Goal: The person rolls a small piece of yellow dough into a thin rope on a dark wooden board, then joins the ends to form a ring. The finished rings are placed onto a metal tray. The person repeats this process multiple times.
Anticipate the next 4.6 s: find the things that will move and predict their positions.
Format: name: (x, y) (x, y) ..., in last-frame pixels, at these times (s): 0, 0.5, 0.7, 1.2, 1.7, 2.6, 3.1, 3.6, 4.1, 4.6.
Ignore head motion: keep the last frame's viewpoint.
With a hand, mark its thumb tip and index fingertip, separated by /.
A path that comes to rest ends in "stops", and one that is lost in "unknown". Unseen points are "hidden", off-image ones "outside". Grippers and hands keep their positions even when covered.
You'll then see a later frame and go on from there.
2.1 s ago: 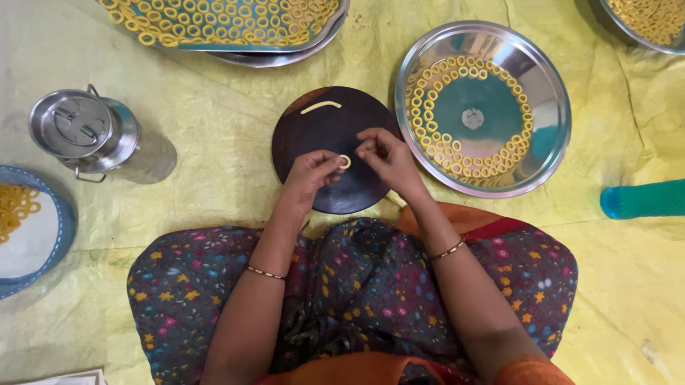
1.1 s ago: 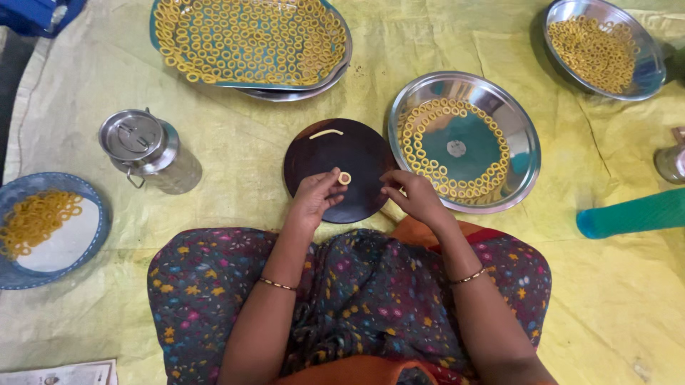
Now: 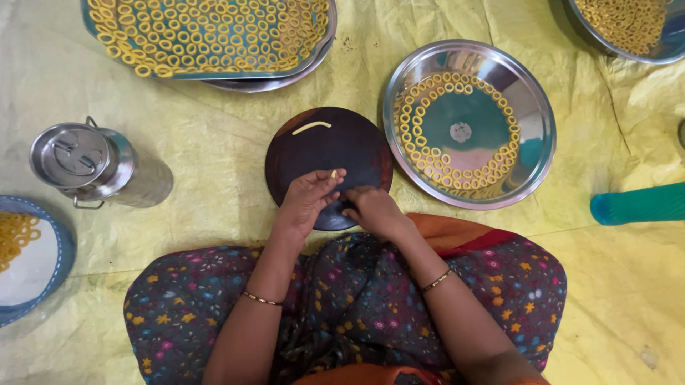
yellow dough ring: (334, 174) (336, 176) (336, 183) (334, 173) (332, 175) (331, 173) (349, 175) (411, 134) (463, 160) (459, 164)
left hand: (332, 181)/(336, 176) (325, 177)/(333, 176) (329, 178)/(336, 180) (326, 173)/(333, 173) (328, 176)/(333, 173) (324, 172)/(332, 173) (339, 178)/(348, 177) (339, 183)/(340, 182) (327, 188)/(318, 173) (328, 188)/(326, 179)
right hand: (344, 213)/(345, 200) (344, 214)/(344, 199) (343, 215)/(344, 199) (343, 216)/(341, 199) (343, 216)/(343, 200) (354, 185)/(357, 166) (353, 180)/(353, 172) (413, 137)/(413, 132) (460, 163)/(461, 158) (459, 165)/(457, 161)

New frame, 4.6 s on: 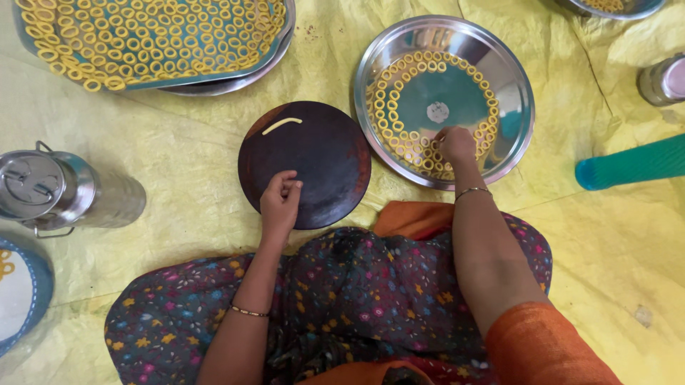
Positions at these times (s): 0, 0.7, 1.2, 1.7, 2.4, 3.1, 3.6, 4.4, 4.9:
yellow dough ring: (438, 143) (428, 144) (419, 145) stops
yellow dough rope: (281, 122) (281, 122) (281, 122) (288, 122) (291, 160) (280, 153) (288, 166) (300, 186) (298, 192)
tiny thin dough scrap: (283, 177) (285, 181) (284, 145) (283, 112) hidden hidden hidden hidden hidden
left hand: (299, 183)/(297, 174) (286, 189)/(277, 174) (291, 139)/(286, 139) (294, 125)/(291, 119) (298, 155)/(293, 147) (285, 159)/(279, 152) (295, 147)/(272, 123) (342, 175)/(324, 141) (299, 206)/(292, 191)
right hand: (438, 144)/(437, 139) (422, 120)/(423, 112) (331, 151)/(331, 146) (330, 147)/(332, 141) (329, 151)/(330, 143) (347, 183)/(345, 170) (341, 181)/(340, 162) (340, 168)/(340, 153) (340, 169)/(340, 152)

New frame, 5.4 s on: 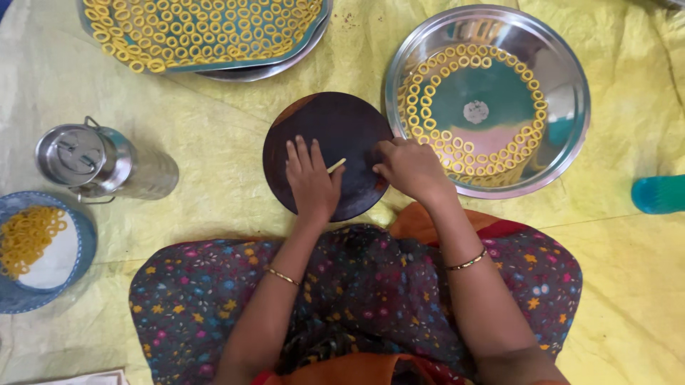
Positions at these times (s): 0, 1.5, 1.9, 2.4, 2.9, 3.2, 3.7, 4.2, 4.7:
yellow dough rope: (327, 171) (319, 173) (324, 167) (329, 185) (326, 163) (330, 184) (336, 163) stops
left hand: (340, 167)/(313, 141) (361, 171)/(350, 133) (366, 151)/(351, 113) (377, 207)/(376, 162) (376, 136)/(363, 98) (383, 206)/(386, 163) (387, 130)/(373, 93) (352, 168)/(347, 157) (368, 139)/(349, 103)
right hand: (377, 170)/(379, 152) (382, 153)/(391, 141) (380, 156)/(390, 144) (380, 155)/(390, 146) (381, 152)/(391, 141) (383, 151)/(391, 141) (380, 156)/(390, 146) stops

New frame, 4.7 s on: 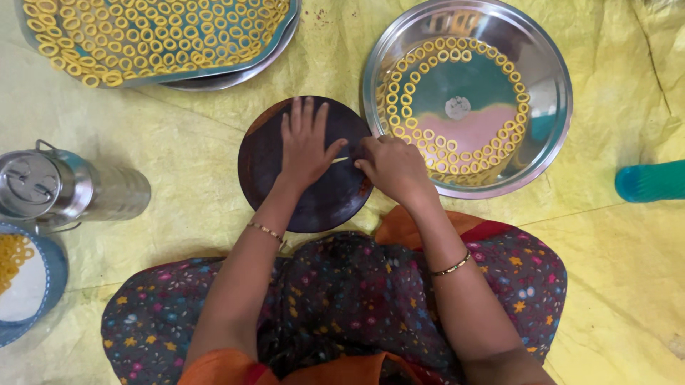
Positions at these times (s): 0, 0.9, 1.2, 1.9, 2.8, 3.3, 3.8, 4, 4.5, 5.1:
yellow dough rope: (318, 164) (318, 161) (318, 164) (317, 170) (316, 175) (314, 166) (322, 194) (316, 190) (313, 178) (309, 165)
left hand: (346, 140)/(323, 103) (344, 114)/(307, 83) (354, 169)/(326, 127) (358, 155)/(343, 112) (352, 163)/(337, 121) (340, 134)/(318, 99) (350, 212)/(332, 169) (345, 197)/(324, 158) (342, 173)/(326, 132) (336, 133)/(314, 96)

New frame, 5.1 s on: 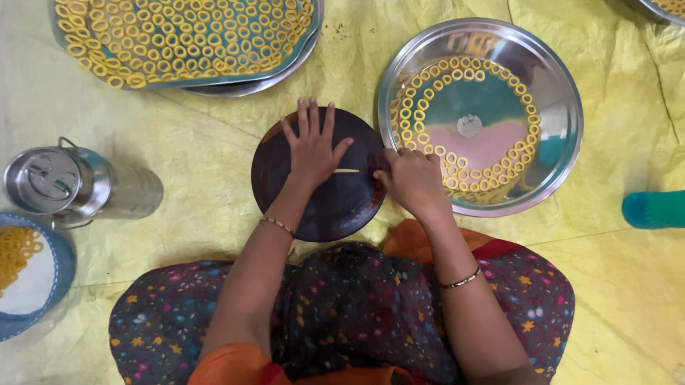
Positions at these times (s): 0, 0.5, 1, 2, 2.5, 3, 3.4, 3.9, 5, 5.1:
yellow dough rope: (323, 171) (332, 193) (324, 181) (337, 183) (328, 166) (328, 171) (329, 172) (330, 177) stops
left hand: (351, 141)/(332, 103) (369, 210)/(362, 166) (368, 176)/(355, 132) (390, 199)/(379, 159) (381, 151)/(367, 110) (382, 154)/(364, 119) (368, 163)/(355, 121) (367, 160)/(344, 120) (334, 136)/(316, 100) (337, 152)/(323, 115)
right hand: (375, 175)/(386, 162) (368, 176)/(377, 161) (369, 173)/(379, 159) (376, 172)/(384, 161) (374, 164)/(384, 155) (374, 170)/(382, 155) (374, 170)/(384, 158) (372, 175)/(382, 162) (368, 186)/(371, 163) (367, 187)/(370, 164)

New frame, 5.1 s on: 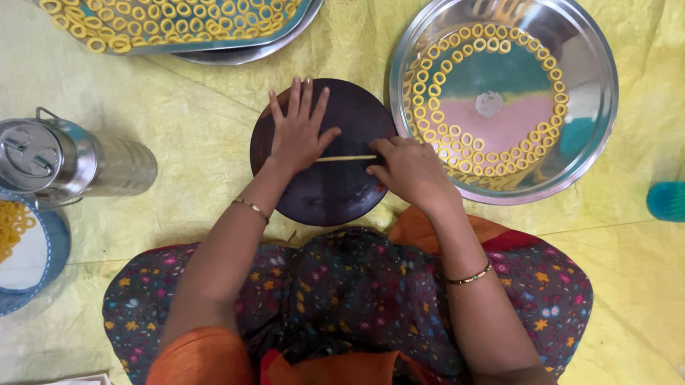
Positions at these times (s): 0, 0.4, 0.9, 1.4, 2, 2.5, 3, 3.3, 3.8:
yellow dough rope: (329, 158) (330, 200) (320, 156) (321, 181) (319, 166) (320, 157) (324, 180) (327, 162) (330, 180)
left hand: (339, 130)/(325, 89) (344, 217)/(335, 168) (329, 135)/(313, 89) (337, 183)/(326, 137) (355, 160)/(344, 112) (359, 130)/(341, 84) (380, 195)/(375, 148) (383, 144)/(367, 98) (397, 189)/(389, 141)
right hand: (371, 170)/(374, 145) (369, 172)/(373, 146) (367, 172)/(372, 147) (367, 173)/(373, 147) (370, 168)/(376, 146) (370, 166)/(376, 143) (374, 158)/(381, 141) (378, 161)/(382, 139) (387, 146)/(397, 130)

